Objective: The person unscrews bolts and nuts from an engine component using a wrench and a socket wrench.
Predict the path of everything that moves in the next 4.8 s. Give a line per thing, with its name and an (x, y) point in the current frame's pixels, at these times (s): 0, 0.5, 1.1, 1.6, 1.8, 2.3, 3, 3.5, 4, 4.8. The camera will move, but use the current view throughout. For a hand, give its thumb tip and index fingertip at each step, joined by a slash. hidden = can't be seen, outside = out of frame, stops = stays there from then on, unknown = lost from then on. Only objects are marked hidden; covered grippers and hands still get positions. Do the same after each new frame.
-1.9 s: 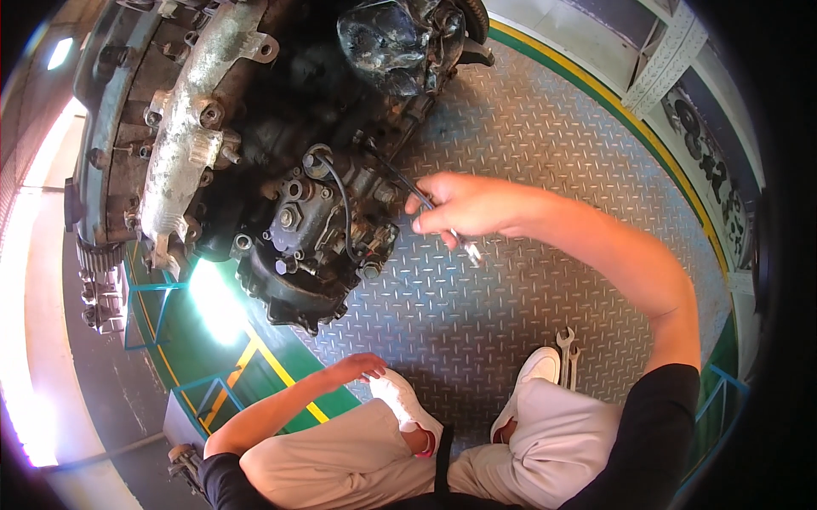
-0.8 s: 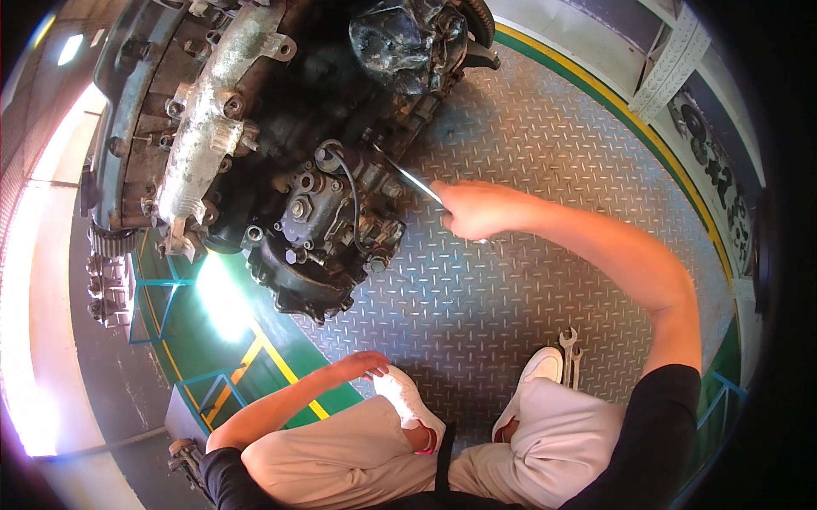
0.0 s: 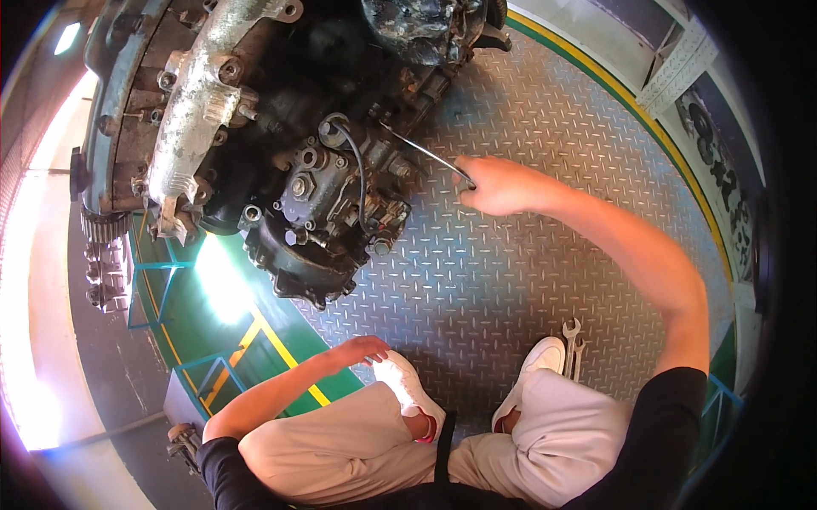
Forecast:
silver combination wrench: (437, 158) (438, 146) (466, 245) (444, 319) (435, 349) (440, 337) (424, 325) (394, 309) (377, 292) (351, 326)
left hand: (379, 349)/(388, 351) (379, 348)/(388, 350) (377, 347)/(387, 349) (380, 333)/(391, 335) (369, 317)/(381, 319) (378, 324)/(387, 322) (379, 329)/(390, 325) (336, 334)/(328, 336) (331, 321)/(324, 328) (325, 314)/(316, 315)
right hand: (463, 199)/(464, 181) (462, 173)/(465, 174) (473, 261)/(479, 272) (457, 339)/(471, 336) (456, 357)/(467, 350) (467, 359)/(464, 343) (451, 337)/(457, 335) (421, 311)/(435, 309) (393, 292)/(408, 289) (351, 337)/(354, 336)

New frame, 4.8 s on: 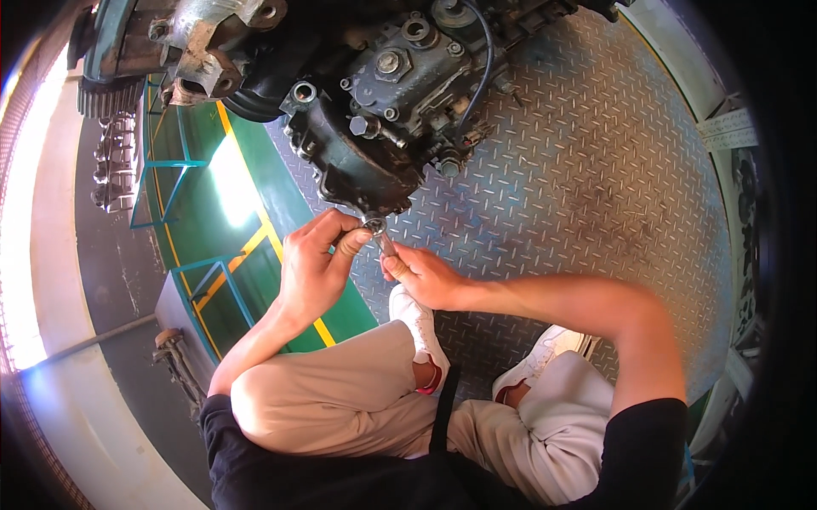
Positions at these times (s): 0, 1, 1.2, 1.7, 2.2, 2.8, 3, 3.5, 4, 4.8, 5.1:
silver combination wrench: (388, 251) (425, 263) (425, 239) (399, 236) (396, 256) (433, 154) (427, 137) (412, 248) (389, 244) (437, 211) (458, 173)
left hand: (366, 233)/(355, 231) (367, 249)/(366, 253) (374, 262)/(372, 249) (333, 209)/(349, 238) (328, 198)/(352, 221) (329, 194)/(358, 229) (326, 195)/(358, 226) (319, 189)/(360, 214) (308, 182)/(331, 214) (352, 136)/(348, 121) (354, 126)/(351, 115)
right hand: (382, 263)/(381, 263) (438, 282)/(451, 276) (441, 272)/(454, 241) (444, 292)/(414, 227) (434, 308)/(398, 229) (605, 122)/(561, 67) (602, 78)/(556, 33) (502, 368)/(464, 327) (443, 332)/(430, 327) (485, 290)/(458, 288) (549, 263)/(521, 252)

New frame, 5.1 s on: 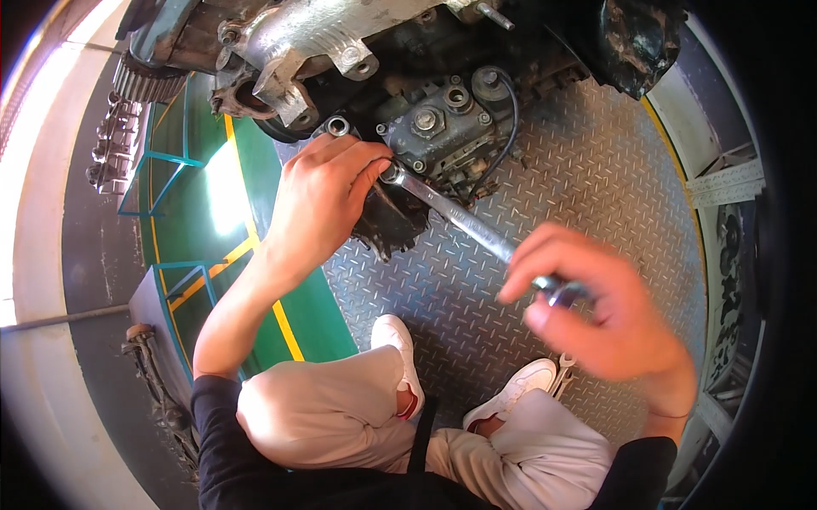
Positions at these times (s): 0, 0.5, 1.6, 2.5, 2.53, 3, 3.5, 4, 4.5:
silver combination wrench: (475, 228) (424, 262) (497, 217) (378, 283) (380, 279) (383, 277) (359, 271) (352, 276) (355, 282)
left hand: (384, 167)/(382, 157) (390, 188)/(391, 161) (390, 185)/(387, 157) (398, 191)/(403, 167) (397, 191)/(402, 167) (398, 187)/(387, 153) (383, 187)/(378, 150) (375, 192)/(367, 153) (377, 202)/(370, 157)
right hand: (541, 310)/(520, 300) (430, 379)/(418, 374) (568, 235)/(554, 218) (336, 352)/(333, 363) (335, 350)/(331, 361) (348, 353)/(351, 371) (321, 338)/(323, 350) (327, 352)/(330, 357) (322, 362)/(327, 365)

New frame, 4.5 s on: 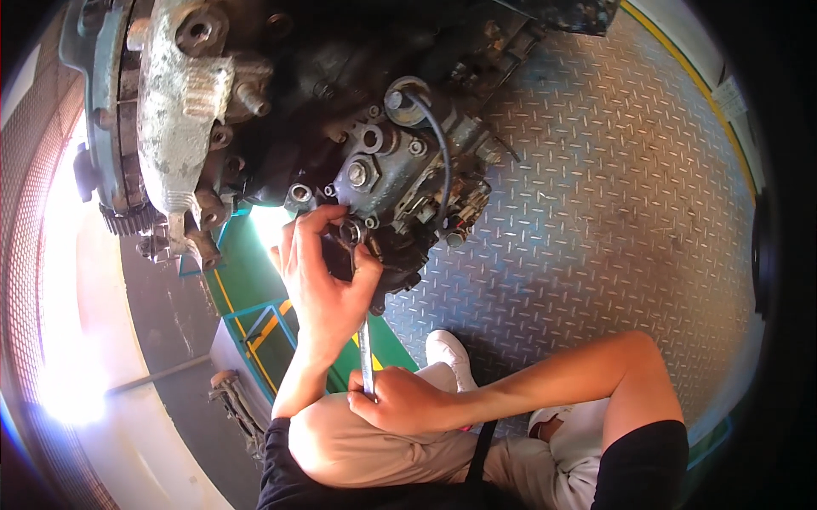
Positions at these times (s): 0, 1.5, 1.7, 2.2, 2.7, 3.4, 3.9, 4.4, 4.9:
silver combination wrench: (363, 329) (428, 292) (439, 288) (426, 284) (467, 236) (473, 248) (459, 208) (466, 218) (466, 199)
left hand: (359, 253)/(336, 214) (489, 315)/(486, 301) (588, 344)/(590, 320) (526, 323)/(519, 302) (535, 301)/(520, 282) (538, 271)/(520, 250) (518, 222)/(508, 215) (540, 237)/(510, 213) (526, 219)/(512, 205)
right hand: (355, 399)/(363, 400) (418, 382)/(428, 388) (455, 384)/(468, 373) (428, 384)/(453, 371) (521, 336)/(510, 325) (588, 270)/(572, 244) (603, 227)/(598, 204) (591, 214)/(585, 198) (608, 217)/(601, 199)

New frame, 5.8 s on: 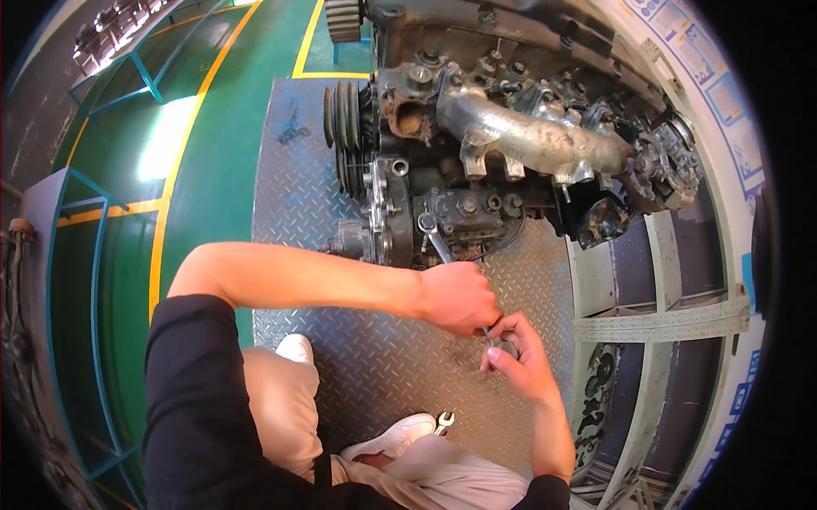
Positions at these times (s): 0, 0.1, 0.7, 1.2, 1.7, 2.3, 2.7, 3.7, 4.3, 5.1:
left hand: (473, 327)/(473, 314) (472, 329)/(470, 316) (473, 353)/(479, 335) (472, 353)/(472, 331) (470, 352)/(474, 328) (467, 345)/(465, 323) (464, 343)/(464, 323) (460, 341)/(466, 323) (467, 343)/(477, 326) (467, 342)/(475, 325)
right hand: (493, 350)/(492, 329) (489, 353)/(488, 338) (478, 277)/(461, 257) (453, 283)/(433, 269) (452, 275)/(432, 273) (449, 260)/(426, 267) (444, 258)/(422, 262) (451, 261)/(429, 263) (454, 260)/(432, 265) unknown

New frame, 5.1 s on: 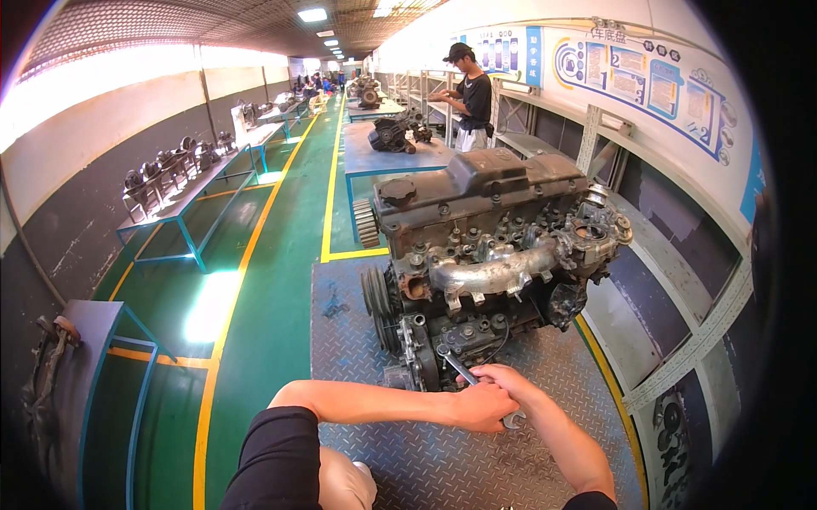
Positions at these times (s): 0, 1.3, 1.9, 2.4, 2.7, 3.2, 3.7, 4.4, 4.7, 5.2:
left hand: (497, 426)/(500, 412) (497, 425)/(500, 413) (491, 426)/(497, 419) (507, 411)/(503, 402) (511, 404)/(507, 398) (513, 405)/(507, 400) (497, 428)/(501, 422) (505, 420)/(510, 418) (510, 420)/(511, 417) (504, 435)/(507, 429)

